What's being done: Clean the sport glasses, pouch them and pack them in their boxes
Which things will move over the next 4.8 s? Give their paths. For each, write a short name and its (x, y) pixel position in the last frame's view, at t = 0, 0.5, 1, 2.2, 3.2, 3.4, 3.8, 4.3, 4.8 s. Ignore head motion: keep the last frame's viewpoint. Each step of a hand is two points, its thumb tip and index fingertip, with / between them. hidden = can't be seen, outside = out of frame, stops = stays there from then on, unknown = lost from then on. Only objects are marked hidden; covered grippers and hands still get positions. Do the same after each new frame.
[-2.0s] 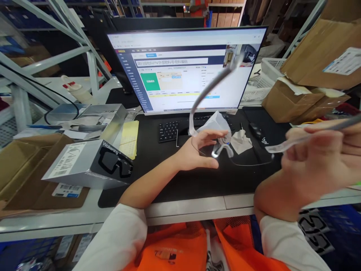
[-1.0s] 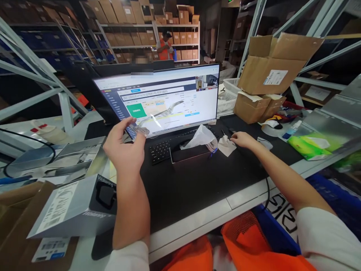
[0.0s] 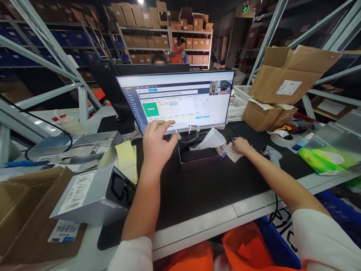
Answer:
clear sport glasses with grey arms: (182, 134) (188, 133) (192, 136) (193, 137) (161, 118) (188, 130) (206, 138) (204, 140) (201, 133)
light grey cleaning cloth: (234, 153) (244, 111) (202, 130) (202, 133) (204, 137) (196, 147) (208, 136) (199, 146) (200, 135)
left hand: (172, 131)/(174, 122) (178, 133)/(179, 125) (183, 134)/(184, 126) (190, 138)/(192, 132) (161, 123)/(161, 116) (186, 133)/(186, 125) (199, 137)/(195, 127) (201, 140)/(197, 128) (197, 133)/(191, 126)
right hand: (226, 142)/(229, 140) (246, 114)/(245, 121) (201, 143)/(198, 145) (202, 146)/(198, 150) (216, 130)/(215, 137) (214, 131)/(208, 137) (221, 131)/(211, 128) (213, 135)/(203, 134) (207, 141)/(200, 131)

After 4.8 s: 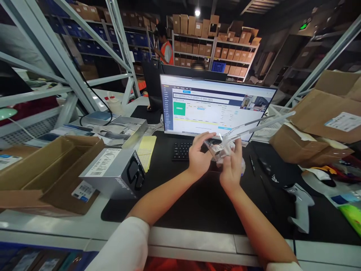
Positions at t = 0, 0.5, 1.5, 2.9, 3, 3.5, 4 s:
clear sport glasses with grey arms: (223, 146) (220, 143) (225, 146) (228, 152) (228, 156) (237, 165) (239, 161)
light grey cleaning cloth: (226, 151) (223, 153) (227, 149) (242, 157) (244, 157) (244, 171) (253, 170)
left hand: (218, 144)/(214, 135) (217, 143)/(213, 132) (224, 150)/(218, 139) (218, 156)/(224, 143) (222, 161)/(229, 147) (234, 169)/(240, 157) (232, 162)/(235, 154)
right hand: (227, 156)/(222, 143) (227, 152)/(222, 142) (213, 161)/(212, 149) (256, 146)/(252, 152) (256, 147)/(252, 153) (247, 153)/(241, 160) (263, 154)/(250, 164)

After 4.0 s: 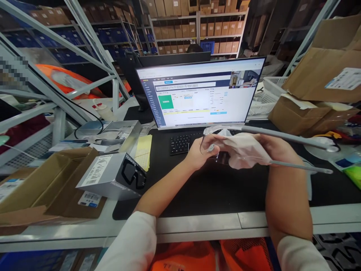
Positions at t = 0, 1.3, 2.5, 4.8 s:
clear sport glasses with grey arms: (228, 145) (228, 160) (220, 134) (211, 139)
light grey cleaning cloth: (245, 151) (228, 165) (240, 146) (221, 144)
left hand: (219, 148)/(224, 139) (227, 165)/(232, 147) (204, 140)/(207, 129) (204, 139)/(207, 131)
right hand: (252, 133)/(242, 145) (218, 158)/(214, 160) (234, 134)/(235, 138) (214, 142)/(212, 136)

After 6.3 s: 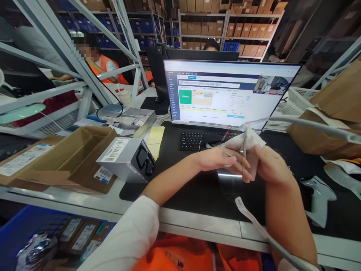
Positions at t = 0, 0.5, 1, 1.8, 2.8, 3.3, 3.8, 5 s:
clear sport glasses with grey arms: (234, 162) (234, 157) (234, 157) (236, 157) (243, 169) (245, 169) (241, 154) (237, 152)
light grey cleaning cloth: hidden (255, 149) (249, 147) (241, 145) (255, 154) (320, 144) hidden (320, 143)
left hand: (240, 161)/(248, 170) (235, 156)/(246, 165) (235, 158)/(248, 170) (236, 159)/(247, 170) (244, 173)/(250, 187) (242, 157)/(250, 173) (236, 152)/(245, 150) (229, 150)/(237, 138)

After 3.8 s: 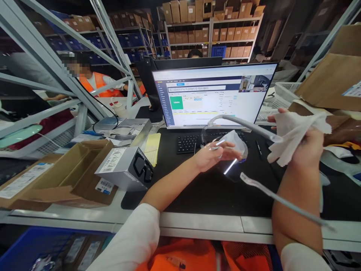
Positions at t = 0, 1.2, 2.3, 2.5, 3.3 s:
clear sport glasses with grey arms: (228, 151) (227, 149) (221, 147) (225, 135) (229, 146)
light grey cleaning cloth: hidden (299, 132) (279, 155) (276, 158) (262, 178)
left hand: (222, 149)/(233, 146) (216, 147)/(224, 136) (217, 139)/(229, 138) (219, 138)/(218, 131) (222, 143)/(219, 132)

